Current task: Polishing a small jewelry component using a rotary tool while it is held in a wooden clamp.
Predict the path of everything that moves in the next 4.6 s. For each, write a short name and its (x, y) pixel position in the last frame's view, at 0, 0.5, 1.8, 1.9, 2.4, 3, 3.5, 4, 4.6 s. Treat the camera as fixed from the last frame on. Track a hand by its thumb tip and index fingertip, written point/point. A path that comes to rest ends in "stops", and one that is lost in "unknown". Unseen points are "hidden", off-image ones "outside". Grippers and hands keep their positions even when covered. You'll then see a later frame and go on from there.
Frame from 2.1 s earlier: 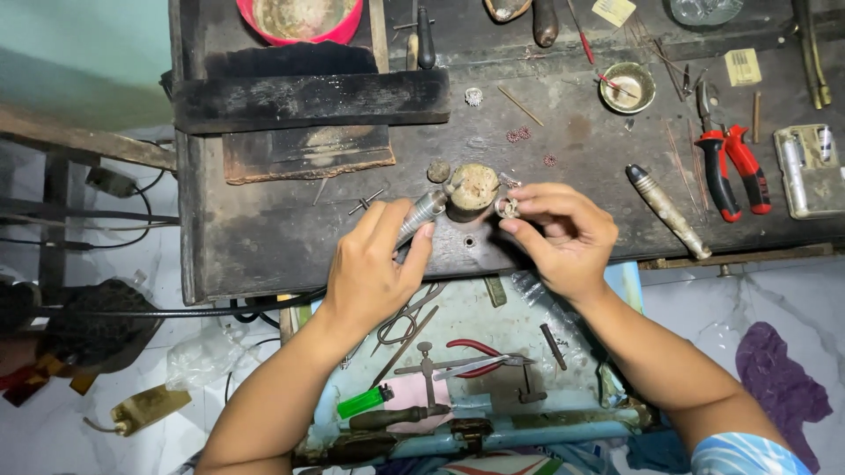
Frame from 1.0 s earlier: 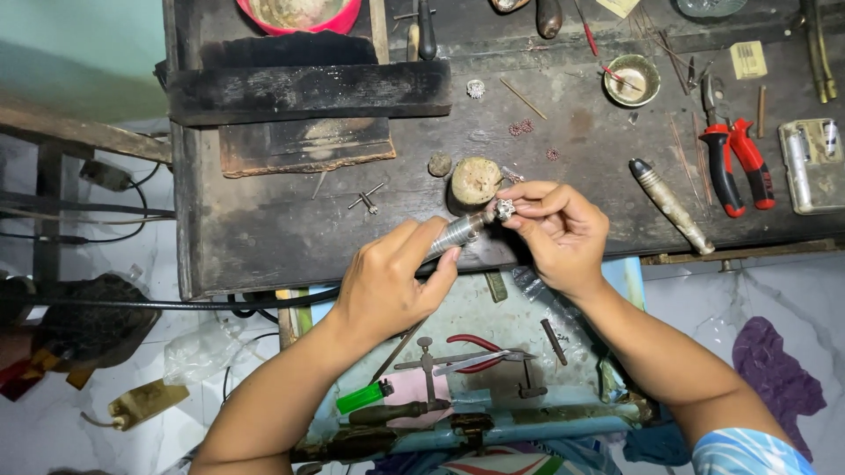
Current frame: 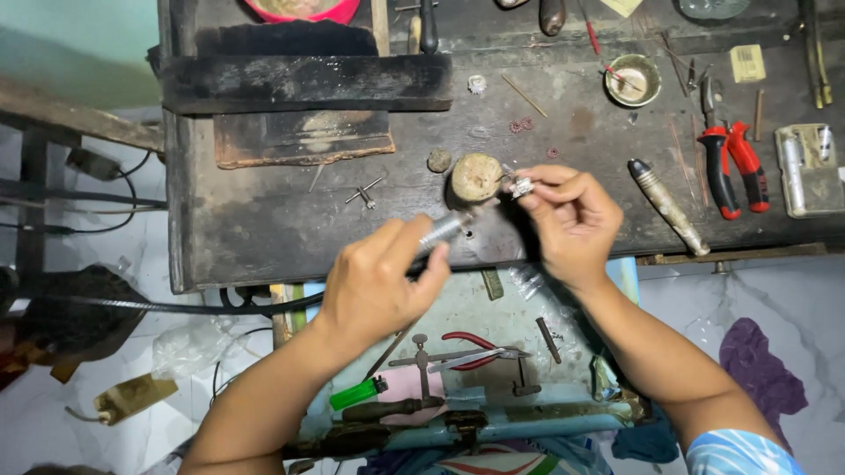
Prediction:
small ornate silver ring: (520, 187) (504, 202) stops
left hand: (442, 250)/(433, 230) (445, 246)/(437, 227) (448, 246)/(449, 198) (448, 246)/(453, 198) (451, 254)/(456, 201) (447, 249)/(449, 198) (450, 251)/(450, 200) (448, 251)/(448, 201) (442, 249)/(431, 226)
right hand: (527, 191)/(546, 200) (510, 207)/(527, 210) (503, 207)/(520, 212) (503, 208)/(520, 213) (501, 211)/(518, 219) (501, 210)/(518, 218) (500, 210)/(515, 217) (501, 210)/(516, 217) (505, 209)/(522, 213)

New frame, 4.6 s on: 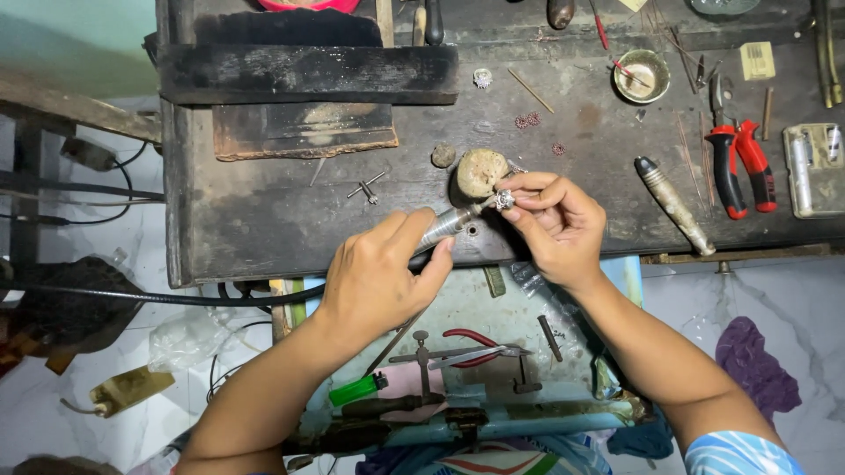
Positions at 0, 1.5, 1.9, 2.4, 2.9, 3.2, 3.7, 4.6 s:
silver rotary tool handpiece: (444, 228) (444, 228) (443, 226) (444, 228) (442, 227) (442, 228) (439, 224) (420, 216)
left hand: (447, 246)/(436, 223) (449, 244)/(436, 226) (447, 242)/(436, 222) (448, 246)/(435, 226) (446, 245)/(433, 224) (446, 245)/(433, 224) (446, 242)/(433, 221) (433, 230)/(418, 218)
right hand: (511, 206)/(528, 210) (506, 207)/(521, 212) (505, 208)/(520, 213) (506, 208)/(521, 215) (503, 209)/(520, 217) (502, 207)/(520, 217) (504, 207)/(519, 218) (510, 209)/(526, 187)

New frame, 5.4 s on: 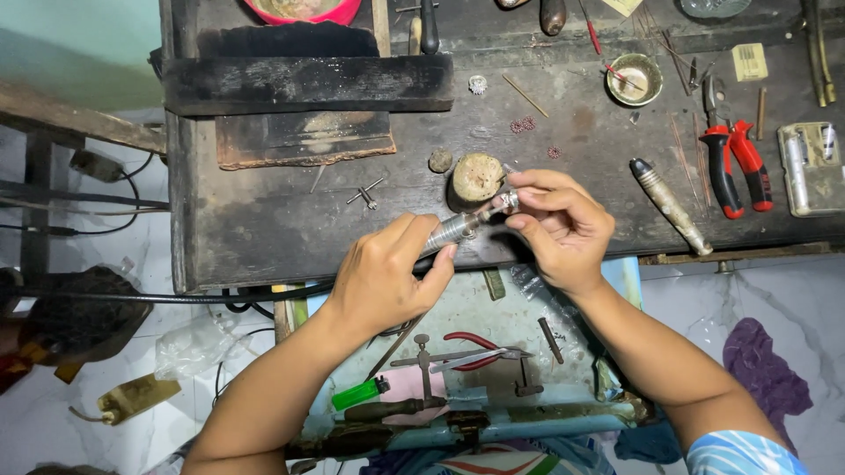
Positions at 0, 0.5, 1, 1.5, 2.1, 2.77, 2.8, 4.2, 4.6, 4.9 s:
right hand: (513, 214)/(525, 200) (508, 213)/(524, 216) (508, 211)/(523, 216) (508, 212)/(521, 218) (505, 211)/(520, 216) (503, 212)/(519, 218) (503, 212)/(519, 218) (508, 210)/(524, 214) stops

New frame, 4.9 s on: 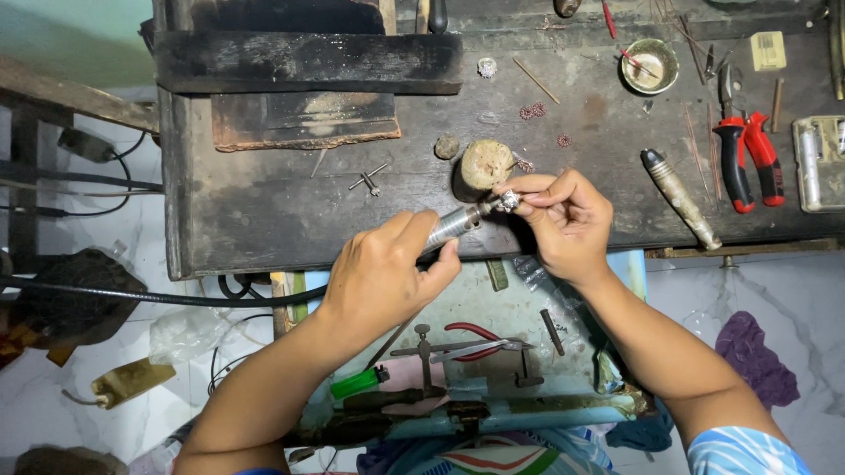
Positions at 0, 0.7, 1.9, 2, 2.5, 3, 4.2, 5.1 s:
right hand: (518, 199)/(535, 203) (517, 202)/(536, 203) (523, 207)/(534, 194) (520, 207)/(532, 194) (515, 209)/(526, 199) (513, 210)/(524, 195) (504, 206)/(519, 184) (503, 203)/(516, 193)

